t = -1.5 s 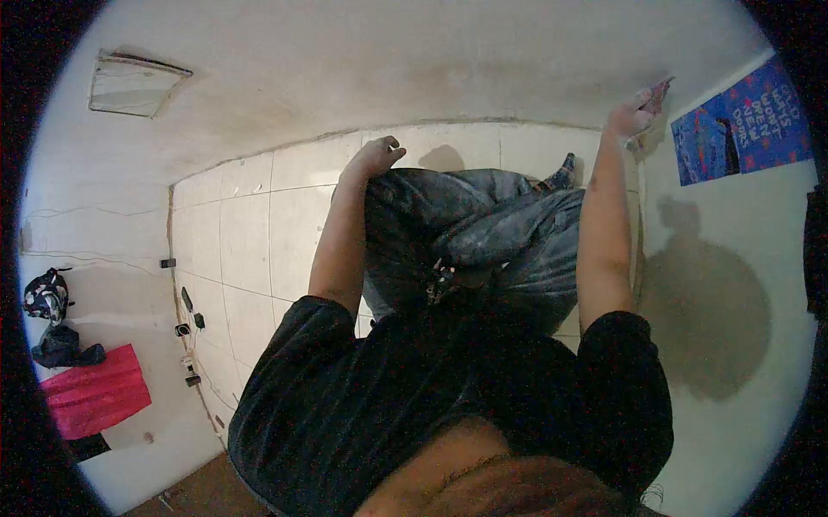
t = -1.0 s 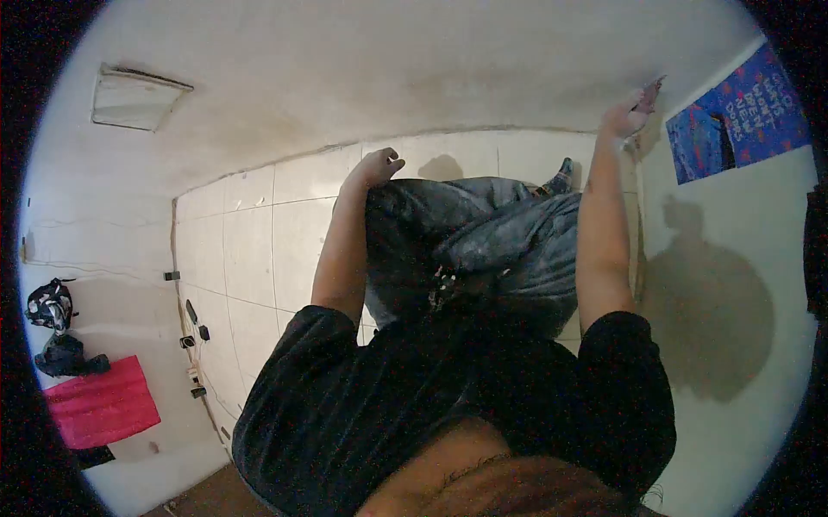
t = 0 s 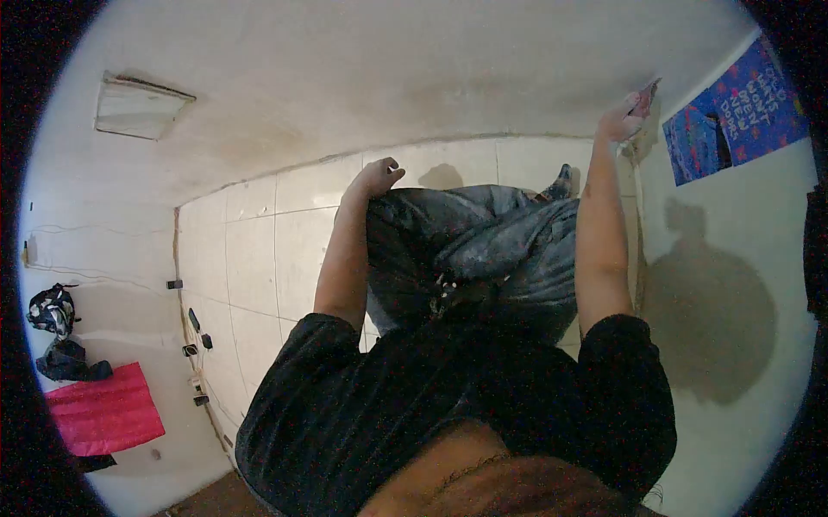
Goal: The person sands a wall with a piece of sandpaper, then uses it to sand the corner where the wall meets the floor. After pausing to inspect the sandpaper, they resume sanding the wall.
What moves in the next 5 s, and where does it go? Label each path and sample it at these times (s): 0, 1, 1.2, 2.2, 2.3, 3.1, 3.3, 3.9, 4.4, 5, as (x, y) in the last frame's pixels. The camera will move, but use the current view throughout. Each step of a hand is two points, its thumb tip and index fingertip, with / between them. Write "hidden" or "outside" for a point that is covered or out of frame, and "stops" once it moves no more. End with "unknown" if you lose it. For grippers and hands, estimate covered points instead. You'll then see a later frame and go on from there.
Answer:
folded reddish-brown sandpaper: (644, 97) hidden hidden hidden hidden (742, 33) (585, 122) (549, 146) stops
left hand: (404, 172)/(395, 168) (405, 173)/(397, 166) (406, 173)/(398, 167) (406, 172)/(399, 167) (406, 173)/(399, 168) (405, 173)/(398, 168) (405, 175)/(398, 170) (413, 194)/(399, 194) stops

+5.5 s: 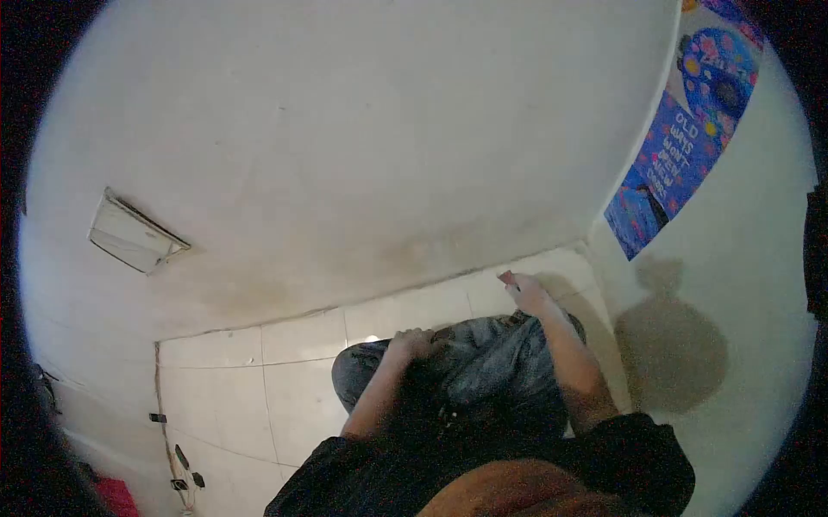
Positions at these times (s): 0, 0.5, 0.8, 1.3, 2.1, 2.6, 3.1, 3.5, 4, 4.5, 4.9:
folded reddish-brown sandpaper: (507, 279) (507, 277) (510, 276) (512, 275) (510, 276) (505, 278) (505, 277) (505, 277) (505, 277) (506, 263) (554, 115)
left hand: (446, 344)/(432, 333) (449, 341)/(437, 331) (466, 337)/(451, 326) (475, 339)/(463, 323) (444, 336)/(444, 333) stops
right hand: (509, 285)/(506, 278) (508, 283)/(506, 275) (508, 281)/(505, 274) (508, 283)/(509, 272) (507, 284)/(510, 273) (502, 285)/(507, 275) (503, 284)/(506, 276) (504, 284)/(508, 276) (504, 283)/(506, 277) (502, 267)/(498, 251) (535, 131)/(544, 98)

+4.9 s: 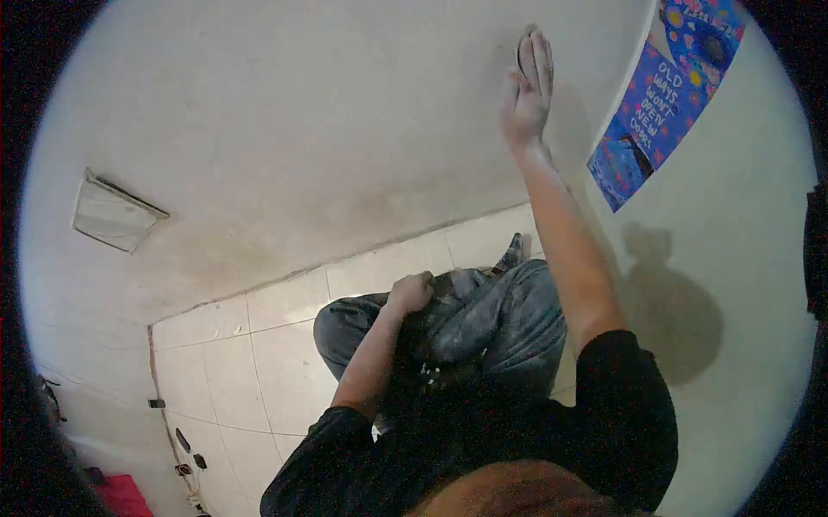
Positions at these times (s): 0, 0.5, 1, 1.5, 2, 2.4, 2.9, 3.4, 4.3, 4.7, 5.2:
folded reddish-brown sandpaper: (529, 54) (489, 99) (526, 66) outside hidden hidden hidden outside hidden hidden hidden
right hand: (510, 70)/(519, 39) (462, 113)/(479, 81) (500, 80)/(526, 49) outside unknown

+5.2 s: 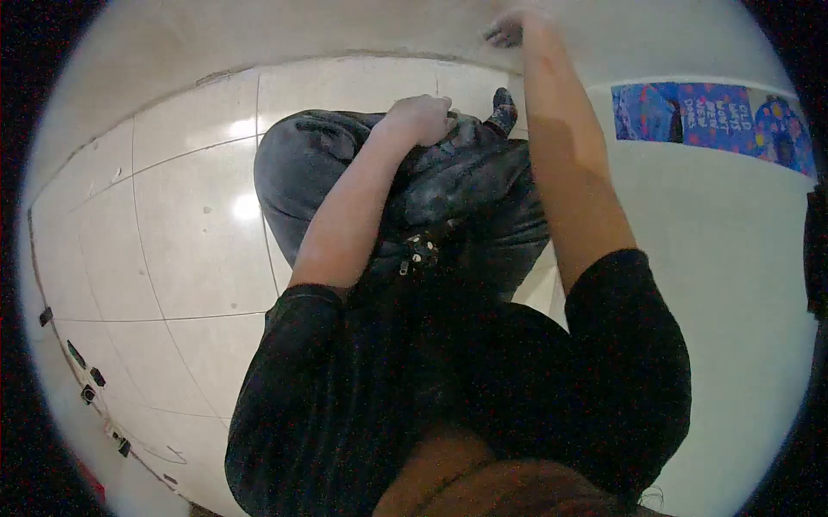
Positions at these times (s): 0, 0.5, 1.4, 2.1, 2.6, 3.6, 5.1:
folded reddish-brown sandpaper: hidden hidden hidden hidden hidden (500, 71) (473, 101)
left hand: (452, 122)/(443, 109) (452, 122)/(441, 108) (454, 120)/(442, 108) (449, 124)/(438, 112) (452, 123)/(441, 110) (449, 125)/(439, 112) (481, 95)/(476, 79)

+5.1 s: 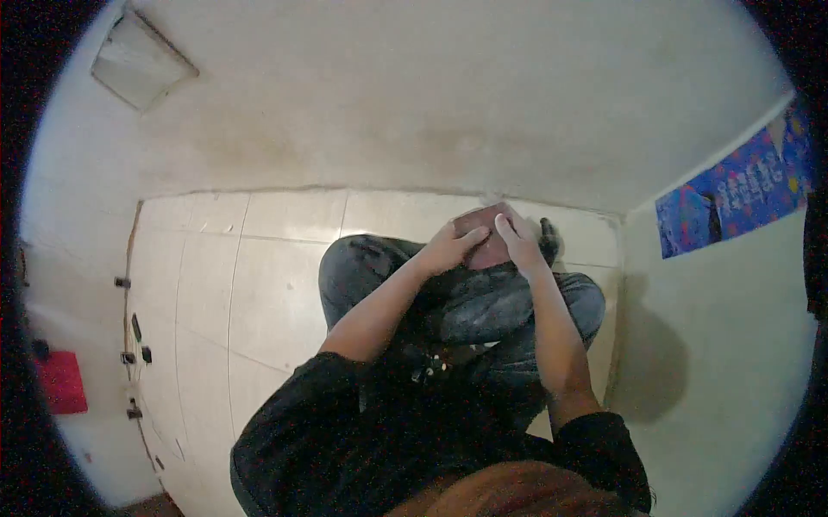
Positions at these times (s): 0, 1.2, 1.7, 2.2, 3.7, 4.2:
folded reddish-brown sandpaper: (488, 237) (669, 27) hidden hidden outside outside
left hand: (487, 231)/(490, 216) (478, 233)/(468, 229) (478, 242)/(472, 239) (476, 254)/(473, 249) (463, 268)/(471, 266) (467, 270)/(473, 267)
right hand: (496, 217)/(490, 203) (640, 18)/outside unknown

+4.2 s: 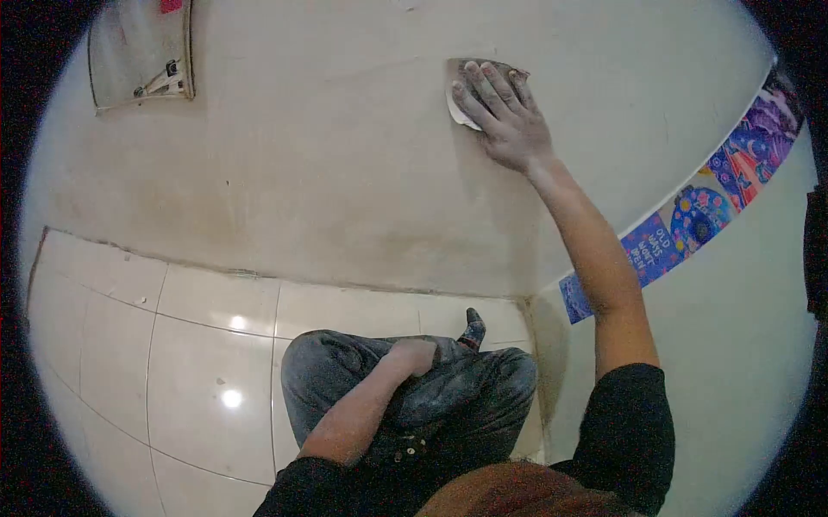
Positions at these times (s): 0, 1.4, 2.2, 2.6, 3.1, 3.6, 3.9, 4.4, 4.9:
folded reddish-brown sandpaper: (479, 90) (609, 187) (650, 196) (591, 246) (609, 224) (485, 304) (485, 297) (470, 289) (432, 304)
right hand: (480, 107)/(471, 67) (605, 193)/(621, 182) (647, 189)/(661, 184) (587, 238)/(605, 229) (588, 212)/(604, 204) (506, 294)/(495, 288) (503, 292)/(492, 287) (473, 280)/(470, 279) (445, 286)/(438, 293)

